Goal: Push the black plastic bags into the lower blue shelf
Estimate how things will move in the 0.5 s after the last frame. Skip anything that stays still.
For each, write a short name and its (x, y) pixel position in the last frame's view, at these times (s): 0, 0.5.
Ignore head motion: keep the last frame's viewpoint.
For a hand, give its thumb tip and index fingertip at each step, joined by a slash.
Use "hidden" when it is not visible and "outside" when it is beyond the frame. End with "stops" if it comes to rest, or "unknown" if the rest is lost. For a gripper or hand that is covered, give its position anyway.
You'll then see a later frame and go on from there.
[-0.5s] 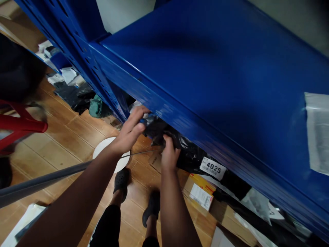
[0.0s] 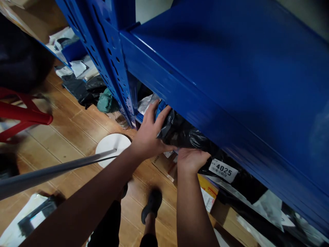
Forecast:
black plastic bag: (185, 136) (174, 118)
dark grey plastic bag: (167, 123) (155, 109)
left hand: (181, 151)/(172, 106) (172, 126)/(163, 99)

